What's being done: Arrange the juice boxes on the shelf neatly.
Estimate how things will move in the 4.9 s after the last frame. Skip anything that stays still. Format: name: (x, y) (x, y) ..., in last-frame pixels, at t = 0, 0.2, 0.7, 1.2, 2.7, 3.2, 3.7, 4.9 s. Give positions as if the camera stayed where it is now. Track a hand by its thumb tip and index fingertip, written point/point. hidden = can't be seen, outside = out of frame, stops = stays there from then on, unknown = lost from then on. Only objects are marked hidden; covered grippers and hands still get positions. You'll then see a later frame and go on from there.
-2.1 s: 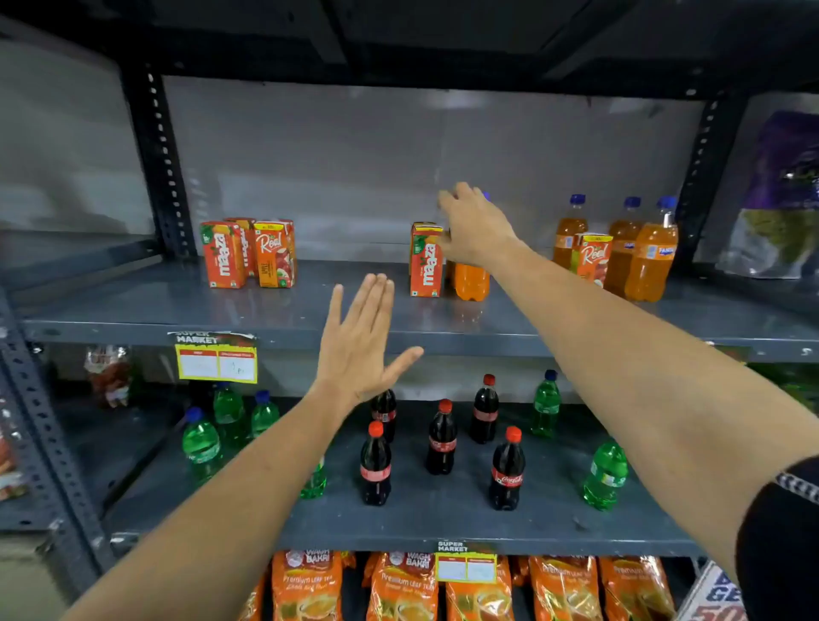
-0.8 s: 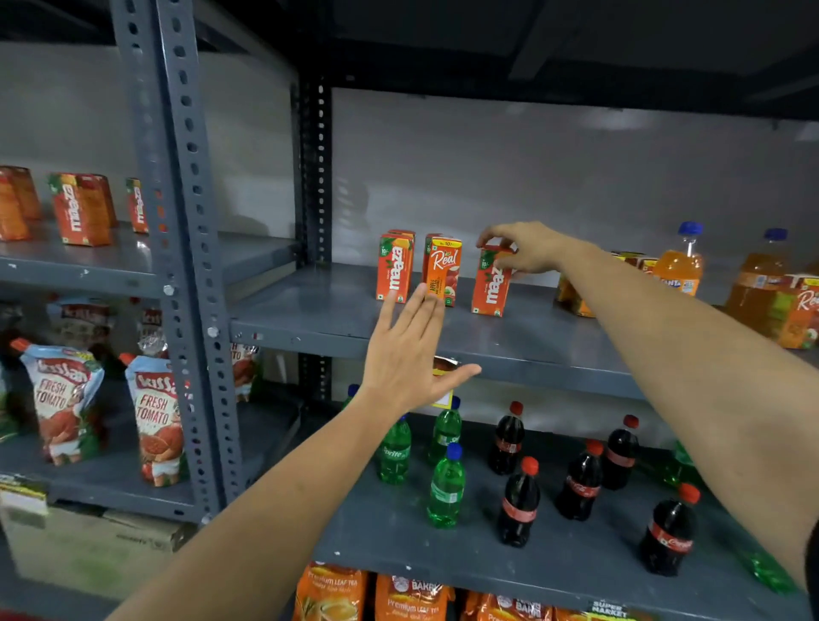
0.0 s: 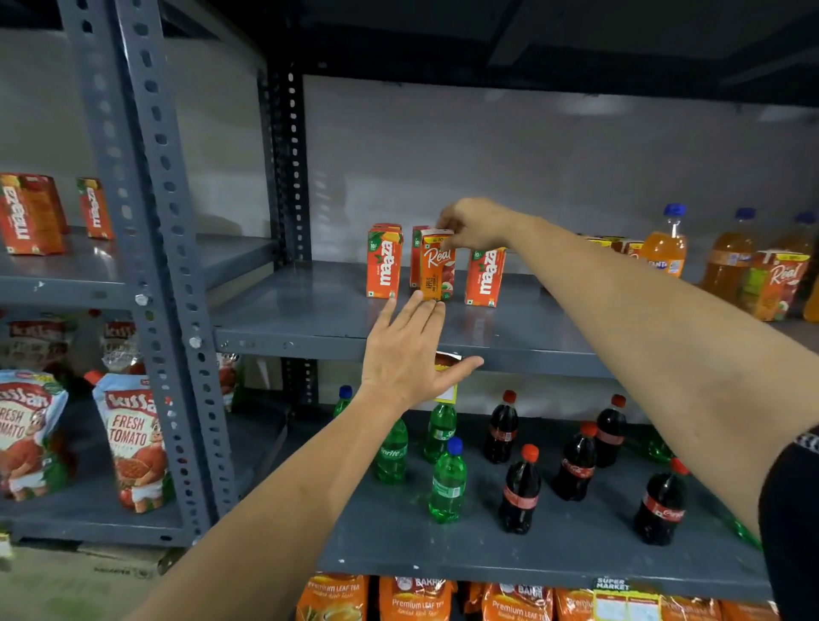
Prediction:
red Maaza juice box: (485, 275) (485, 275) (485, 275) (485, 275) (485, 275) (485, 275) (485, 275) (460, 263)
orange Real juice box: (436, 264) (458, 273) (596, 272) (595, 279) stops
orange Real juice box: (774, 284) (774, 284) (774, 284) (774, 284) (776, 290) (776, 302) (667, 287) (664, 281)
left hand: (475, 351)/(431, 309) (476, 347)/(434, 309) (616, 348)/(547, 316) (632, 347)/(564, 320) (779, 374)/(671, 334) (746, 377)/(639, 333) (700, 374)/(594, 331) (478, 369)/(422, 320)
right hand: (441, 245)/(442, 228) (468, 246)/(464, 234) (603, 246)/(594, 233) (624, 228)/(622, 209) (769, 269)/(760, 240) (784, 272)/(755, 258) (678, 262)/(658, 248) (464, 246)/(453, 225)

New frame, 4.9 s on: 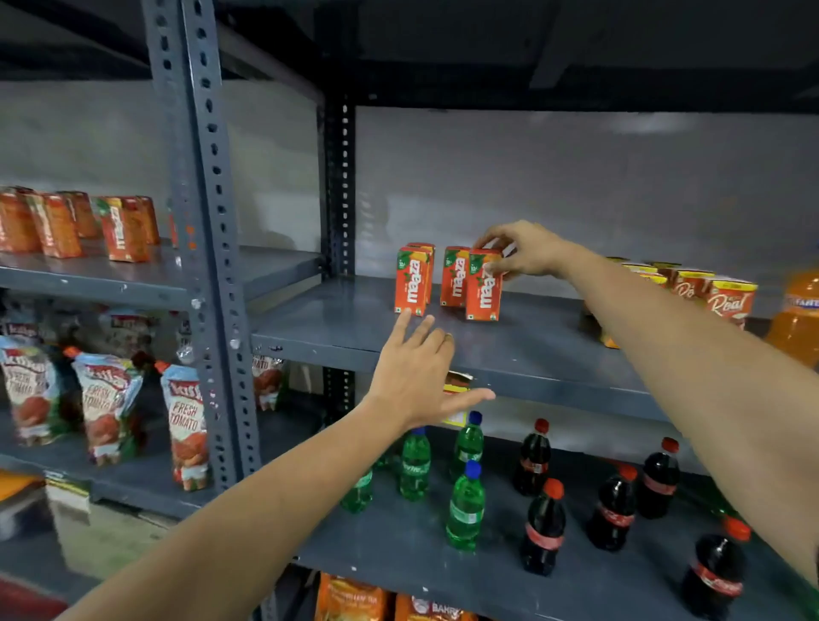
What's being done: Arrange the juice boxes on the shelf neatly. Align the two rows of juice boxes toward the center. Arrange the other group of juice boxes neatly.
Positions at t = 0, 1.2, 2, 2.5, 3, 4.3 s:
red Maaza juice box: (484, 284) (462, 287) (457, 287) (457, 286) (448, 285) (448, 285)
orange Real juice box: (633, 302) (633, 302) (633, 302) (633, 302) (633, 302) (651, 312)
orange Real juice box: (728, 305) (728, 305) (728, 305) (728, 305) (728, 305) (715, 319)
left hand: (486, 393)/(440, 339) (416, 283)/(404, 256) (414, 283)/(404, 259) (414, 286)/(403, 261) (424, 270)/(396, 239) (664, 323)/(652, 269)
right hand: (488, 268)/(479, 247) (459, 298)/(469, 277) (454, 297)/(463, 276) (455, 295)/(465, 273) (489, 303)/(503, 299) (719, 327)/(737, 277)

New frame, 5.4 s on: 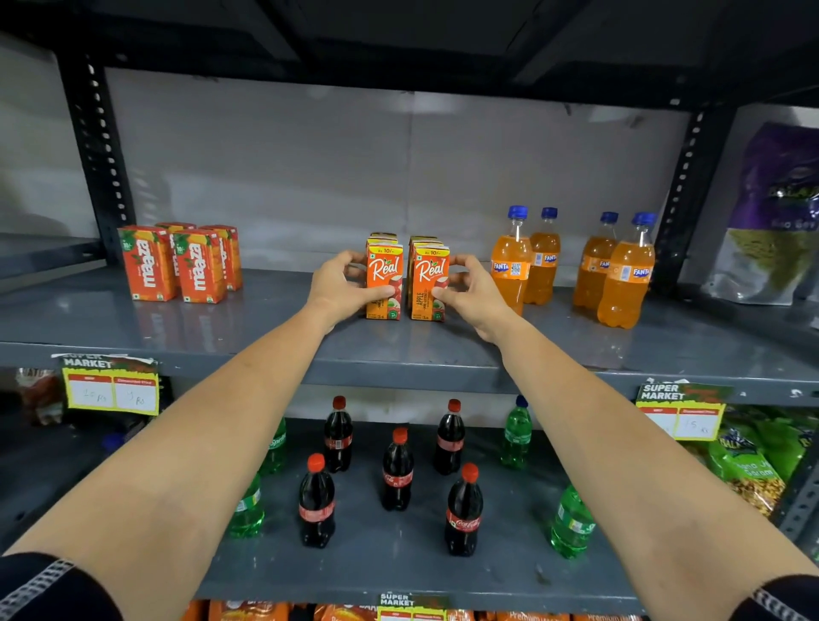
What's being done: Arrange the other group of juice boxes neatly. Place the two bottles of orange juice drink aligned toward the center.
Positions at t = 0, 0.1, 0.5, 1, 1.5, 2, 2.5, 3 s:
orange Fanta bottle: (511, 266) (511, 266) (511, 266) (511, 266) (522, 269) (554, 269) (561, 269) (564, 270)
left hand: (393, 286)/(368, 260) (393, 288)/(366, 263) (393, 283)/(362, 284) (532, 291)/(503, 270) (550, 283)/(508, 254) (580, 286)/(537, 258) (586, 288)/(546, 263) (585, 290)/(549, 267)
right hand: (434, 288)/(446, 260) (436, 289)/(446, 260) (462, 287)/(470, 274) (602, 281)/(608, 277) (622, 286)/(627, 272) (623, 284)/(630, 270) (622, 285)/(625, 268) (624, 288)/(627, 274)

